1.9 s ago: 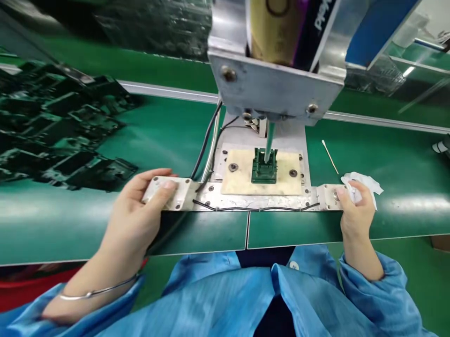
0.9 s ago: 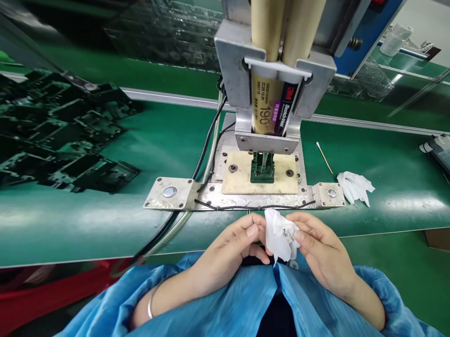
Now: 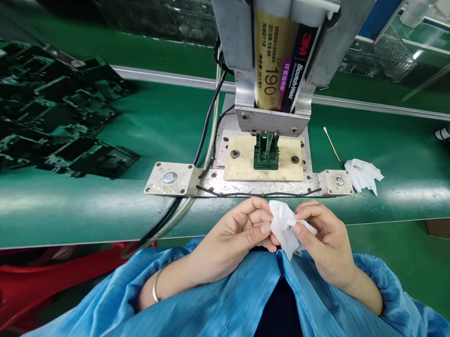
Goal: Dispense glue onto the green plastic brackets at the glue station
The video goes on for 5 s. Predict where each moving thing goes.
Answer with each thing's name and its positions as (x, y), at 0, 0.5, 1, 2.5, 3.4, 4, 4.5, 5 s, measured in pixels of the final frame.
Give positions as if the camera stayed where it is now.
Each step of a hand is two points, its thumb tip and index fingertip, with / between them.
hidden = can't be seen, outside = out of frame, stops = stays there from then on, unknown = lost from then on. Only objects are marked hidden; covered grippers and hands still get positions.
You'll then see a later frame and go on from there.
white tissue: (286, 227) (285, 233) (334, 197) (365, 178) (359, 180) (359, 179) (359, 178) (364, 176)
green plastic bracket: (266, 153) (266, 153) (266, 153) (266, 153) (223, 86) (206, 59) stops
green plastic bracket: hidden hidden hidden hidden hidden hidden (149, 79) (247, 185)
left hand: (275, 225)/(271, 219) (281, 221)/(278, 238) (243, 201)/(244, 189) (230, 158)/(221, 137) unknown
right hand: (295, 225)/(295, 223) (301, 213)/(294, 221) (340, 191)/(337, 188) (364, 178)/(367, 172) (360, 177)/(370, 173) unknown

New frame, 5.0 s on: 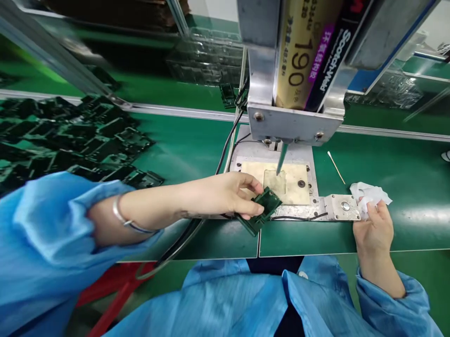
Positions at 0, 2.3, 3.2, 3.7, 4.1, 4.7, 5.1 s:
green plastic bracket: (259, 210) (275, 178) stops
right hand: (367, 202)/(369, 195) (375, 200)/(374, 189) (367, 204)/(377, 196) (368, 207)/(380, 195) (368, 206)/(378, 194) stops

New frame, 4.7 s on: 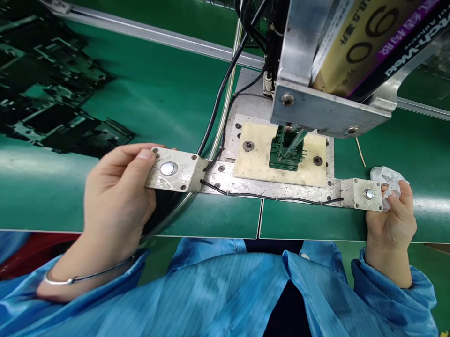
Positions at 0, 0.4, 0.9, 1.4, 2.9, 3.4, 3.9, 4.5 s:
green plastic bracket: (286, 150) (286, 150) (286, 150) (286, 150) outside outside stops
green plastic bracket: (104, 137) (104, 137) (104, 137) hidden hidden (64, 129) (117, 127) (284, 174)
left hand: (162, 151)/(161, 150) (161, 153)/(162, 150) (163, 152)/(162, 149) (234, 152)/(213, 101) outside (88, 135)/(59, 109) (131, 136)/(130, 110) (294, 179)/(285, 155)

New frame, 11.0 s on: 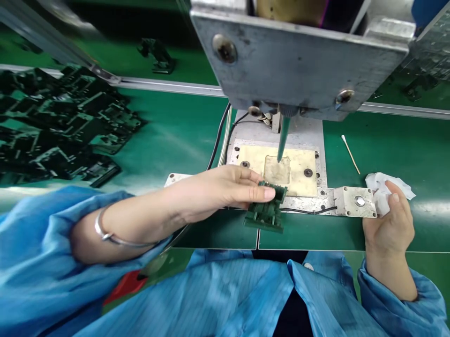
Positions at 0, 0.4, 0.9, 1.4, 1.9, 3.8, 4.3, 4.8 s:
white tissue: (383, 197) (352, 283) (288, 263) (280, 256) (281, 251) hidden hidden (245, 260)
green plastic bracket: (266, 207) (266, 261) (267, 287) (264, 266) (265, 253) hidden (205, 253) (223, 249)
left hand: (276, 199)/(269, 191) (278, 309)/(230, 247) (291, 320)/(206, 288) (291, 293)/(210, 278) (292, 299)/(223, 260) unknown
right hand: (390, 195)/(387, 186) (338, 294)/(329, 299) (292, 315)/(278, 301) (282, 279)/(278, 285) (284, 279)/(269, 283) unknown

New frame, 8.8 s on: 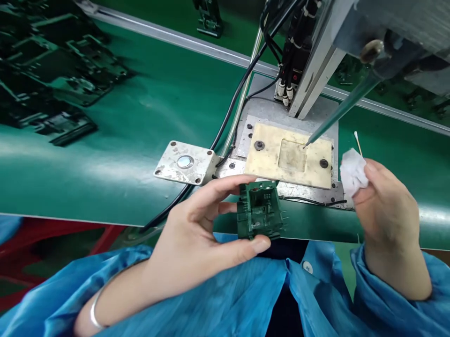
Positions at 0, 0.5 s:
white tissue: (353, 174) (304, 144)
green plastic bracket: (260, 212) (251, 202)
left hand: (266, 234)/(257, 182) (255, 222)/(245, 173)
right hand: (365, 164)/(357, 162) (312, 144)/(312, 137)

